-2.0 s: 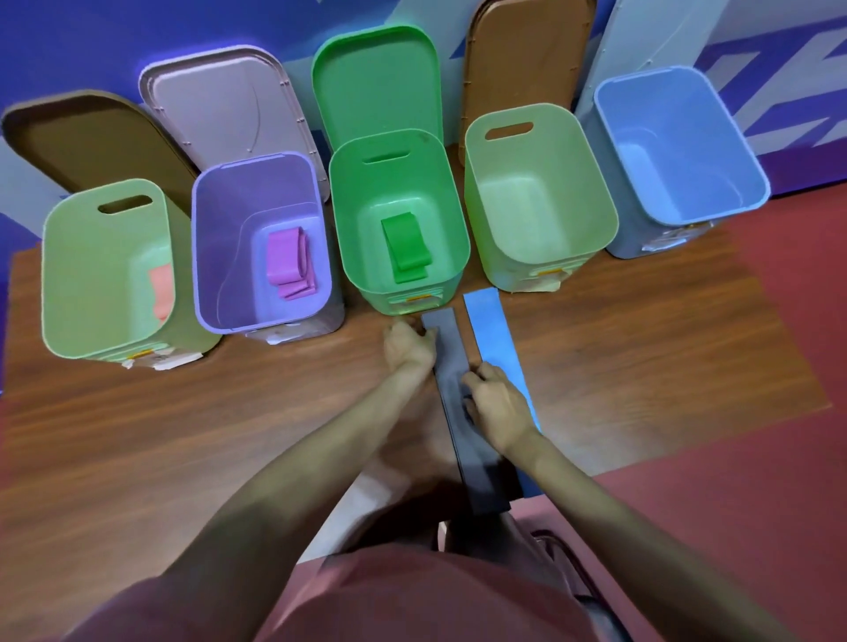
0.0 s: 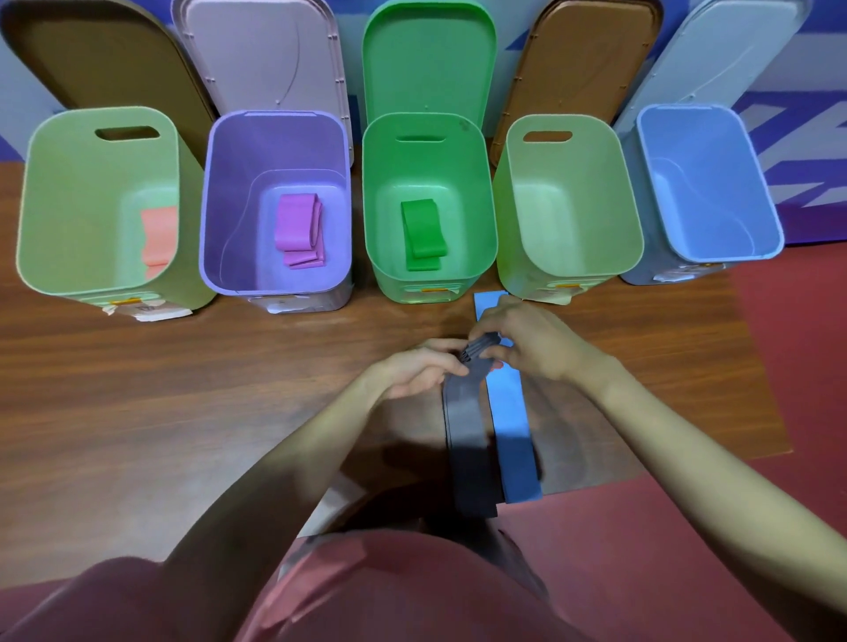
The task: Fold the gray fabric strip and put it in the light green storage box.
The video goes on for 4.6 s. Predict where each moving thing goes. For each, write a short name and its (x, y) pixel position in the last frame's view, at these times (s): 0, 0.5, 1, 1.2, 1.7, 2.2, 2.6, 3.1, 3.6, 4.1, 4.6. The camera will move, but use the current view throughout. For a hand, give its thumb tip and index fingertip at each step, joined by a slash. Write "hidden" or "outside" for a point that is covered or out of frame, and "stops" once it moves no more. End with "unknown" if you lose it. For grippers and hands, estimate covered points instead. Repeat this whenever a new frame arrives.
gray fabric strip: (467, 417) (456, 409) (467, 405) (477, 406) (510, 388) (513, 390) (525, 393) (533, 410) (549, 382) (563, 365) (548, 378)
right hand: (481, 350)/(469, 341) (482, 344)/(469, 333) (510, 334)/(494, 323) (520, 330)/(507, 316) (566, 341)/(554, 327) (532, 388)/(519, 373) (567, 370)/(547, 364) (548, 371)/(535, 349) (602, 325)/(597, 315) (615, 304)/(607, 298) (577, 385)/(574, 368)

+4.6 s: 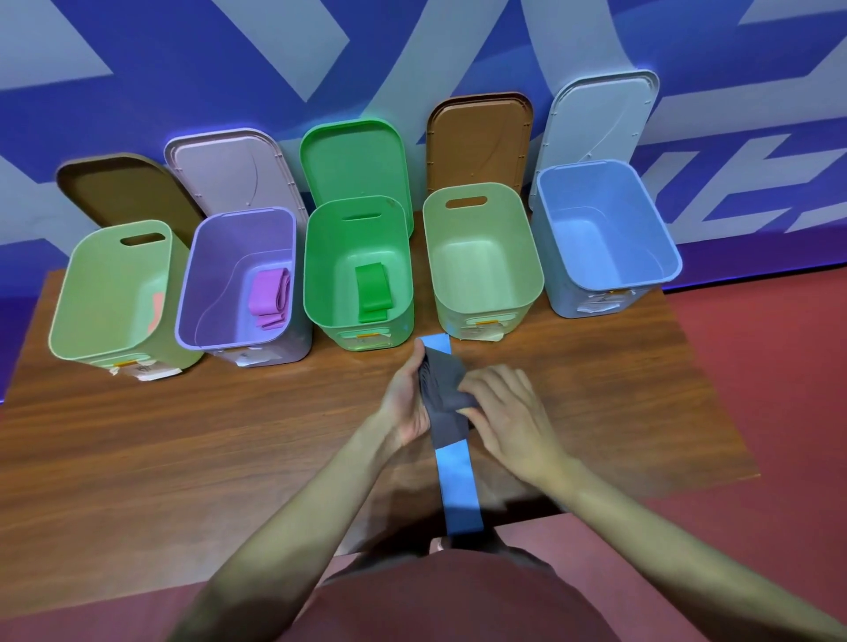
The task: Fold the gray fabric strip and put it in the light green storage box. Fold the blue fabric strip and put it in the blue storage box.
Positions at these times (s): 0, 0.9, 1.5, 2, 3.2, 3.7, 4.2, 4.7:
gray fabric strip: (443, 398) (463, 278) (489, 218) (476, 238) (476, 277) stops
blue fabric strip: (453, 453) (453, 453) (453, 453) (453, 453) (453, 453) (453, 453) (446, 431) (446, 428)
left hand: (425, 340)/(467, 364) (465, 268)/(477, 231) (493, 208)/(509, 182) (481, 229)/(466, 224) (464, 193)/(464, 186) (408, 353)/(413, 347) (420, 351)/(434, 334) (417, 344)/(429, 338)
right hand: (464, 402)/(464, 388) (470, 303)/(494, 291) (490, 233)/(505, 223) (481, 250)/(501, 247) (482, 252)/(496, 243) (469, 368)/(470, 361) (451, 412)/(464, 397) (454, 414)/(464, 398)

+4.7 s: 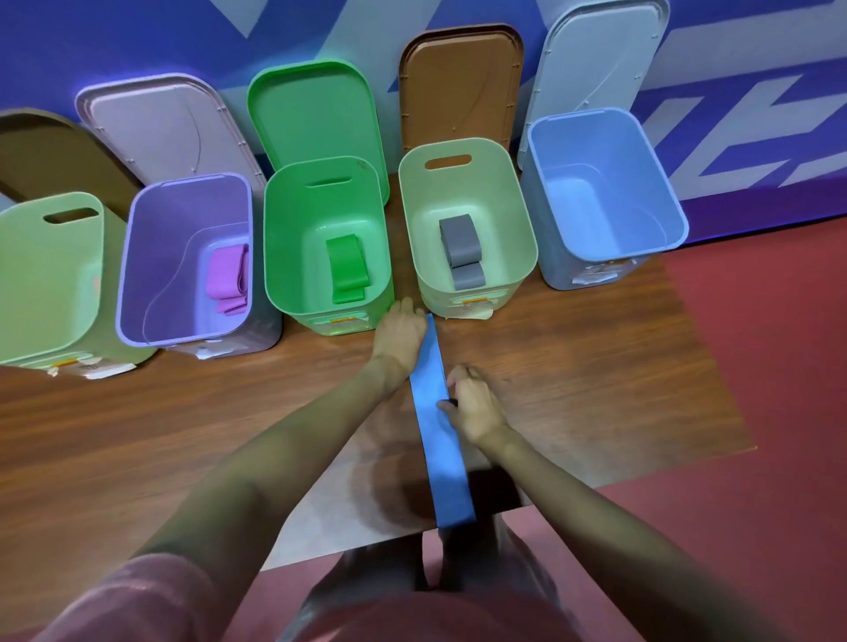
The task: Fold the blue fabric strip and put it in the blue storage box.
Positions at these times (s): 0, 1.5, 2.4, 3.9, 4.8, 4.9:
blue fabric strip: (434, 416) (442, 447) (486, 364) (460, 403) (605, 360) (609, 360)
left hand: (398, 327)/(412, 319) (443, 358)/(482, 386) (492, 363)/(518, 368) (467, 391)/(507, 341) (574, 331)/(609, 337) (568, 327)/(608, 328)
right hand: (442, 401)/(452, 383) (457, 387)/(445, 388) (536, 305)/(532, 302) (485, 357)/(482, 343) (646, 307)/(644, 299) (645, 328)/(643, 318)

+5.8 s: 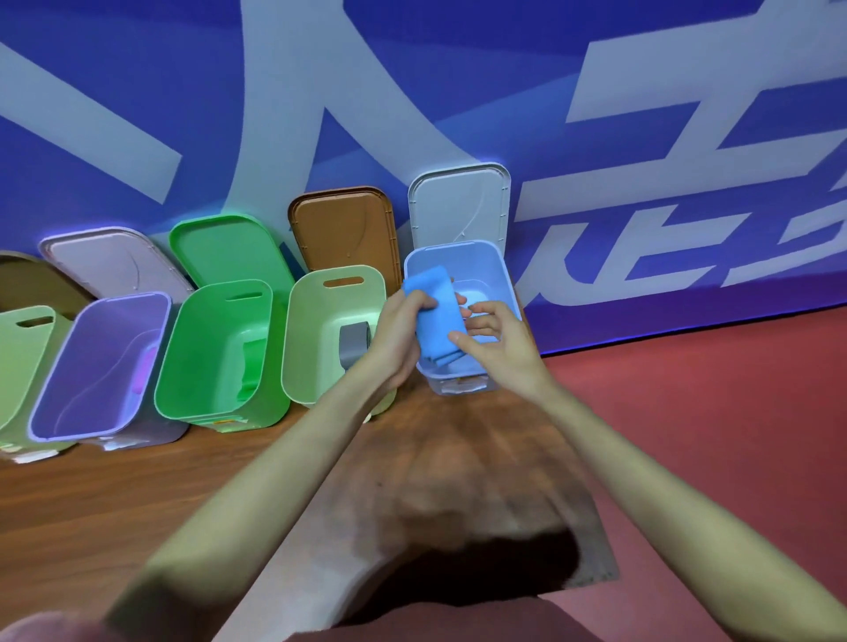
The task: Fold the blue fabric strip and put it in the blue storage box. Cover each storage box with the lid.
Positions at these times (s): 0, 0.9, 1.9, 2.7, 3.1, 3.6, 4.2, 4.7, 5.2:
blue fabric strip: (438, 315) (453, 328) (459, 340) (459, 340) (459, 340) hidden hidden hidden hidden
light blue lid: (458, 210) (458, 210) (458, 210) (464, 196) (463, 253) (462, 299) (459, 310) stops
left hand: (432, 309)/(451, 290) (447, 315)/(451, 299) (417, 208)/(415, 210) (401, 188)/(407, 184) (391, 285)/(410, 267) (424, 350)/(427, 328) (410, 374)/(418, 366) (433, 374)/(422, 362) (418, 317)/(412, 254)
right hand: (449, 337)/(466, 315) (466, 334)/(493, 317) (483, 242)/(489, 233) (510, 193)/(511, 177) (525, 242)/(517, 245) (523, 334)/(512, 307) (521, 345)/(515, 315) (516, 322)/(520, 317) (469, 272)/(482, 242)

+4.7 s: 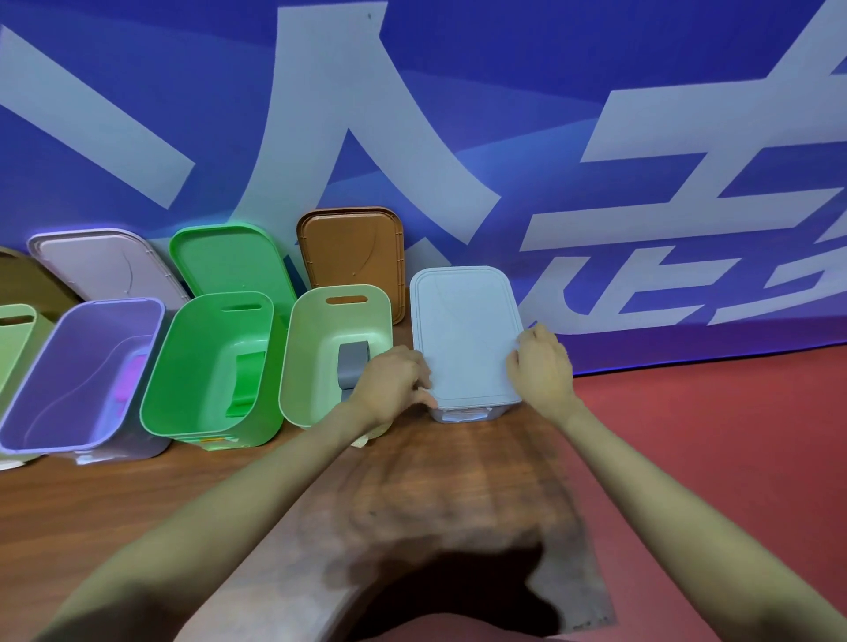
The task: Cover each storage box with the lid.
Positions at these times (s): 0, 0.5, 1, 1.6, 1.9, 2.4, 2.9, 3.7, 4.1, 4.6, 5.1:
orange-brown lid: (352, 254) (352, 254) (352, 254) (352, 254) (352, 254) (349, 253) (329, 253) (331, 343) (337, 352) stops
left hand: (439, 401)/(427, 387) (425, 340)/(421, 276) (425, 339)/(422, 277) (409, 322)/(406, 278) (329, 267)/(315, 241) (291, 228)/(294, 215) (263, 237)/(274, 234) (272, 418)/(275, 419) (275, 434)/(277, 431) (272, 433)/(270, 426) (273, 431)/(270, 423)
right hand: (523, 352)/(527, 347) (477, 298)/(490, 269) (476, 298)/(490, 271) (464, 291)/(477, 266) (415, 269)/(430, 239) (379, 237)/(391, 209) (377, 226)/(375, 225) (385, 403)/(385, 395) (391, 424)/(389, 413) (380, 424)/(373, 394) (369, 428)/(368, 387)

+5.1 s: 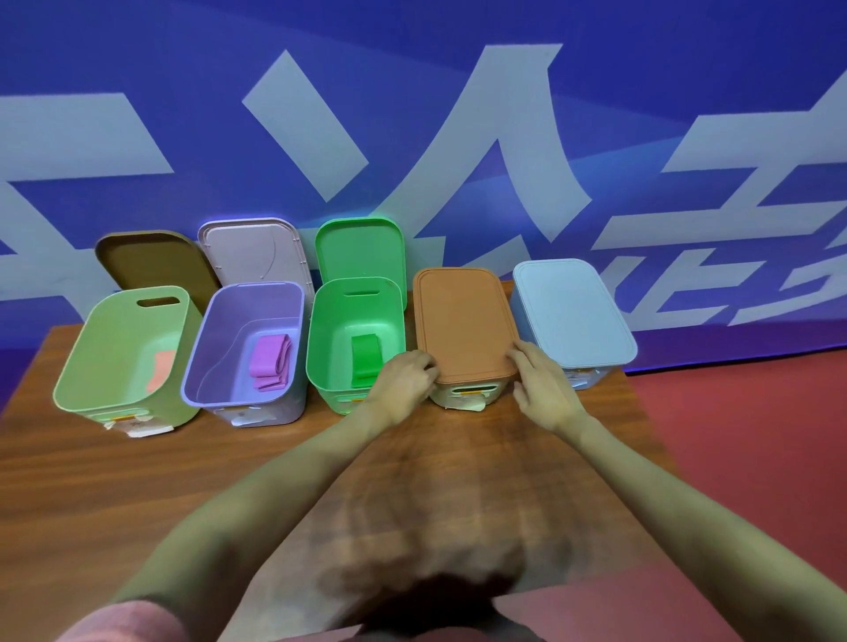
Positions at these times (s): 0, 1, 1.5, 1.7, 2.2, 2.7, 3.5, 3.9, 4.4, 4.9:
green lid: (361, 253) (361, 253) (358, 250) (359, 256) (344, 265) (354, 320) (358, 331) (358, 333) (361, 336) (369, 335)
left hand: (429, 386)/(424, 380) (296, 269)/(289, 251) (315, 234)/(310, 225) (312, 243)/(316, 231) (286, 272)/(293, 265) (297, 368)/(302, 354) (302, 390)/(311, 377) (303, 403)/(310, 384) (320, 378)/(308, 333) (328, 377)/(314, 321)
right hand: (516, 381)/(510, 348) (386, 274)/(391, 238) (378, 240)/(384, 213) (391, 237)/(391, 228) (372, 250)/(382, 253) (392, 363)/(390, 352) (397, 396)/(387, 378) (382, 389)/(386, 379) (343, 310)/(344, 281) (338, 312)/(344, 288)

